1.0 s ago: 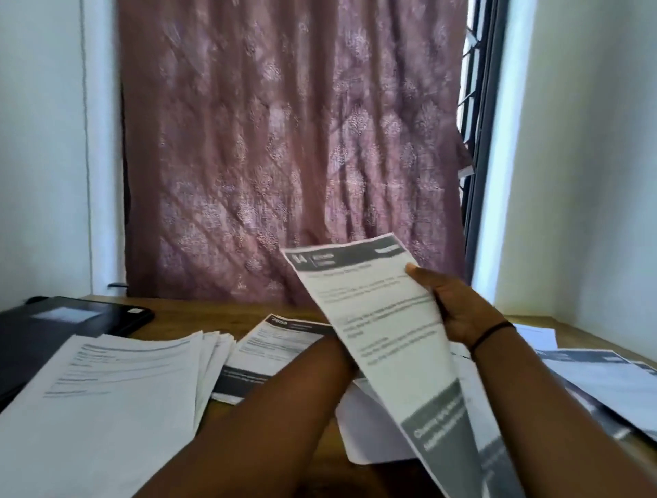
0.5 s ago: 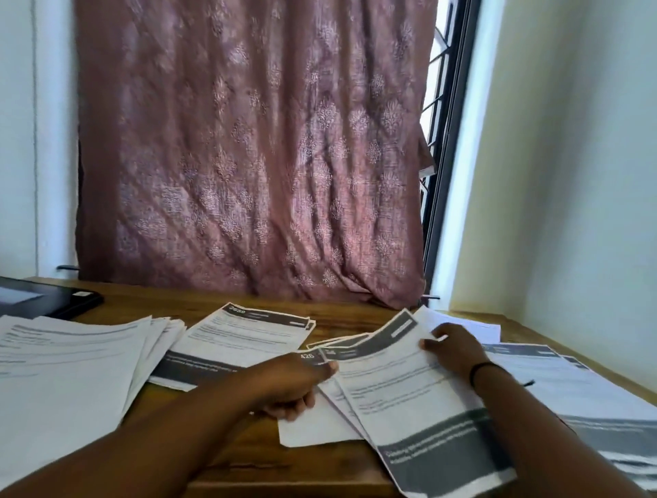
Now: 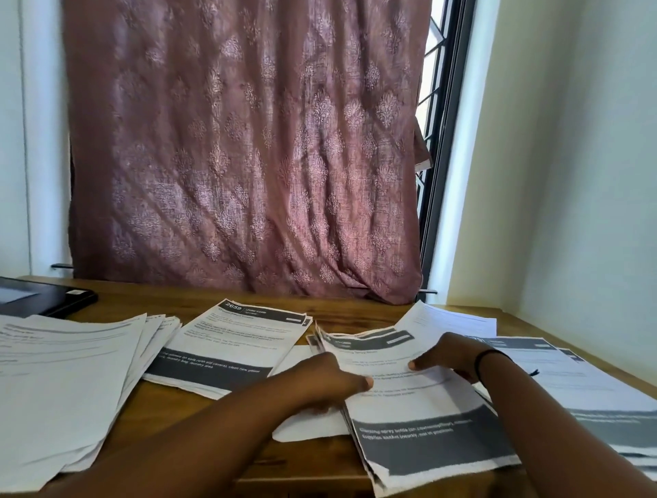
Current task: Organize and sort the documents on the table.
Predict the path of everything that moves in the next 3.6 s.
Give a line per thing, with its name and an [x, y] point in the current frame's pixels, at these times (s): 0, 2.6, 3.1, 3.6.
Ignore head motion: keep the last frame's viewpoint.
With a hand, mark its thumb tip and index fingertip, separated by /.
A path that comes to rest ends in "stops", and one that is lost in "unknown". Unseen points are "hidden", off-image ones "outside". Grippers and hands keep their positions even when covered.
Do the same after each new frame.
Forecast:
printed sheet with dark bands: [411, 406] [364, 378] stops
stack of dark-banded sheets: [411, 416] [366, 387] stops
white sheet with short text: [308, 416] [131, 407] [39, 392] [10, 397]
plain white text sheet: [447, 323] [447, 323] [447, 323] [432, 323]
left hand: [383, 380]/[362, 371] [138, 317]/[144, 309] [29, 355]/[16, 315] [357, 348]/[335, 328]
right hand: [406, 369]/[417, 360] [241, 345]/[246, 296] [233, 377]/[243, 346] [398, 348]/[416, 338]

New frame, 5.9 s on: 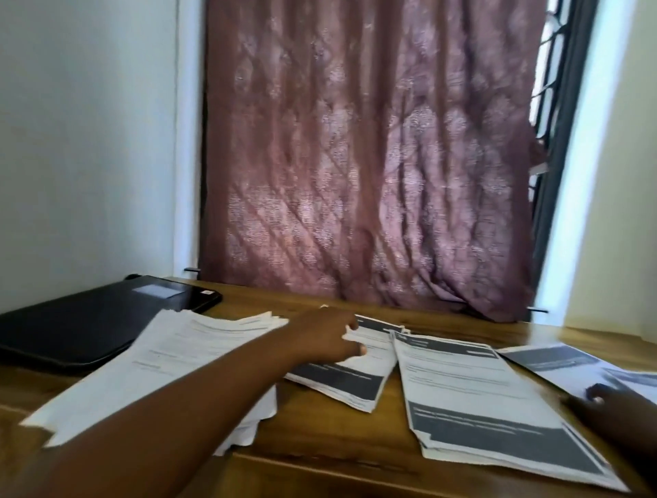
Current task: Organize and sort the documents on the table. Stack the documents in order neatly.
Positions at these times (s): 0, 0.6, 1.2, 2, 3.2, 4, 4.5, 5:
printed sheet with dark bands: [477, 400] [477, 400] [477, 400] [477, 400] [538, 407] [522, 383] stops
stack of dark-banded sheets: [480, 409] [480, 409] [480, 409] [480, 409] [545, 413] [525, 382] stops
plain white text sheet: [149, 365] [149, 365] [149, 365] [149, 365] [149, 365] [149, 365] [163, 372] [202, 347]
stack of white text sheets: [159, 375] [159, 375] [159, 375] [159, 375] [159, 375] [159, 375] [175, 377] [199, 361]
sheet 2937 Kitchen: [570, 372] [528, 305] [500, 423] [349, 363] [366, 360] [358, 348] [394, 322] [385, 308]
stack of numbered task sheets: [349, 365] [349, 365] [349, 365] hidden [361, 372] [352, 354] [387, 328] [381, 313]
left hand: [370, 346]/[359, 325] [422, 291]/[473, 337] [423, 375]/[425, 368] [338, 327]/[311, 307] [380, 367]/[363, 330] [336, 341]/[312, 326] [281, 401]/[246, 362] [287, 364]/[272, 341]
right hand: [559, 407]/[591, 413] [569, 394]/[555, 370] [567, 407]/[545, 406] [554, 388]/[564, 410] [443, 365]/[462, 371] [390, 358]/[381, 355] [421, 338]/[421, 335] [418, 317]/[416, 312]

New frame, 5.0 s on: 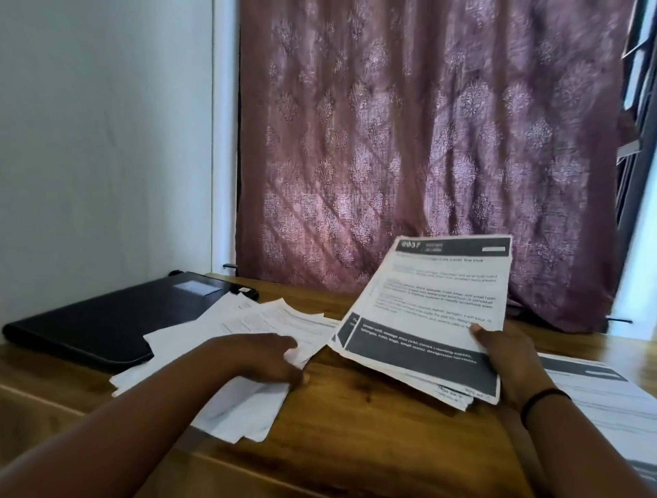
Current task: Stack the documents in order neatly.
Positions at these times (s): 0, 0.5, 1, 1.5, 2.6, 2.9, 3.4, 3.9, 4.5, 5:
stack of white text sheets: [231, 365] [265, 328] stops
sheet 2937 Kitchen: [431, 313] [406, 314] [449, 253] [424, 283] [416, 385] [404, 384] [397, 390] [405, 399] [408, 402] [406, 391]
stack of numbered task sheets: [429, 320] [405, 314] [449, 257] [424, 285] [416, 385] [404, 388] [397, 394] [405, 395] stops
sheet 2659 Living Room: hidden hidden hidden hidden hidden hidden [405, 316] [423, 329] [423, 332] [431, 333]
left hand: [322, 374]/[306, 345] [382, 266]/[381, 271] [418, 273]/[402, 263] [375, 262]/[379, 252] [401, 347]/[405, 345] [388, 340]/[396, 336] [387, 341]/[387, 302] [386, 341]/[397, 339] [374, 355]/[388, 354] [387, 352]/[389, 328]
right hand: [471, 325]/[469, 319] [457, 307]/[460, 296] [494, 275]/[500, 263] [474, 284]/[483, 279] [442, 327]/[444, 325] [435, 324]/[438, 316] [440, 338]/[443, 333] [450, 313]/[454, 312] [441, 336]/[448, 324] [446, 319]/[445, 319]

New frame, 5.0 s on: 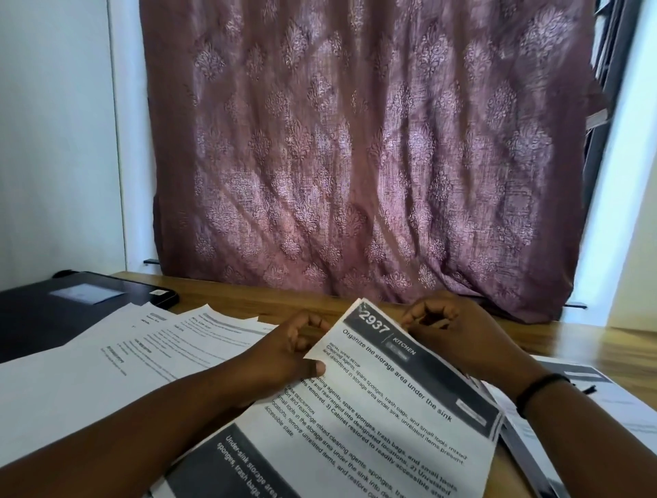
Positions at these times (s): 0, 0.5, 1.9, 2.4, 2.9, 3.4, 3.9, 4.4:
sheet 2937 Kitchen: [349, 426] [345, 433] hidden [352, 309] hidden hidden hidden hidden
stack of numbered task sheets: [349, 431] [345, 433] hidden [339, 438] [339, 445] [344, 438] stops
sheet 2659 Living Room: [380, 349] [392, 354] hidden [339, 427] [339, 439] [339, 439] [345, 428] [339, 424]
sheet 2762 Kitchen: hidden hidden hidden hidden [367, 347] [367, 322] hidden hidden
right hand: [399, 326]/[398, 327] [400, 362]/[400, 345] unknown

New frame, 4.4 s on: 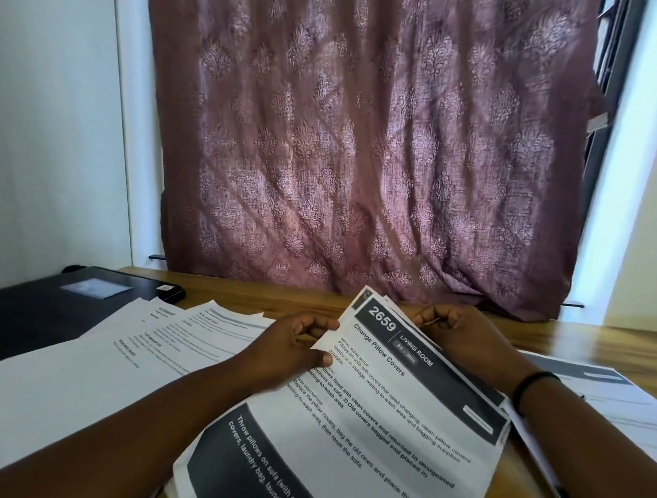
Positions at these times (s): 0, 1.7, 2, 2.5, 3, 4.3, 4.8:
sheet 2937 Kitchen: hidden hidden hidden [380, 301] hidden [386, 359] hidden
stack of numbered task sheets: [349, 426] hidden [335, 427] [332, 430] [323, 436] [349, 443] [348, 444]
sheet 2659 Living Room: [344, 416] hidden [340, 412] [338, 414] [323, 419] [339, 454] [343, 444]

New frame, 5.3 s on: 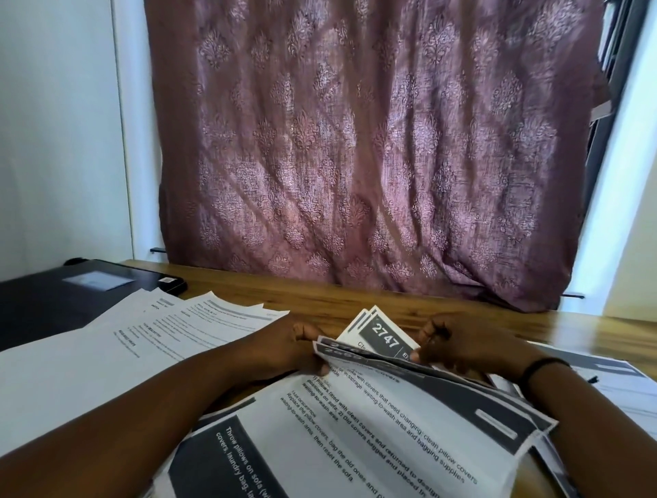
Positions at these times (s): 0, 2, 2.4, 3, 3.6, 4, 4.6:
sheet 2659 Living Room: [344, 436] [345, 436] hidden hidden [347, 425] [343, 431] [349, 423]
sheet 2747 Clean Door Panel: [382, 339] [438, 291] hidden hidden [491, 356] [406, 341] hidden
left hand: [329, 369]/[342, 363] [331, 368]/[329, 362] unknown
right hand: [409, 360]/[420, 352] [454, 286]/[459, 286] unknown

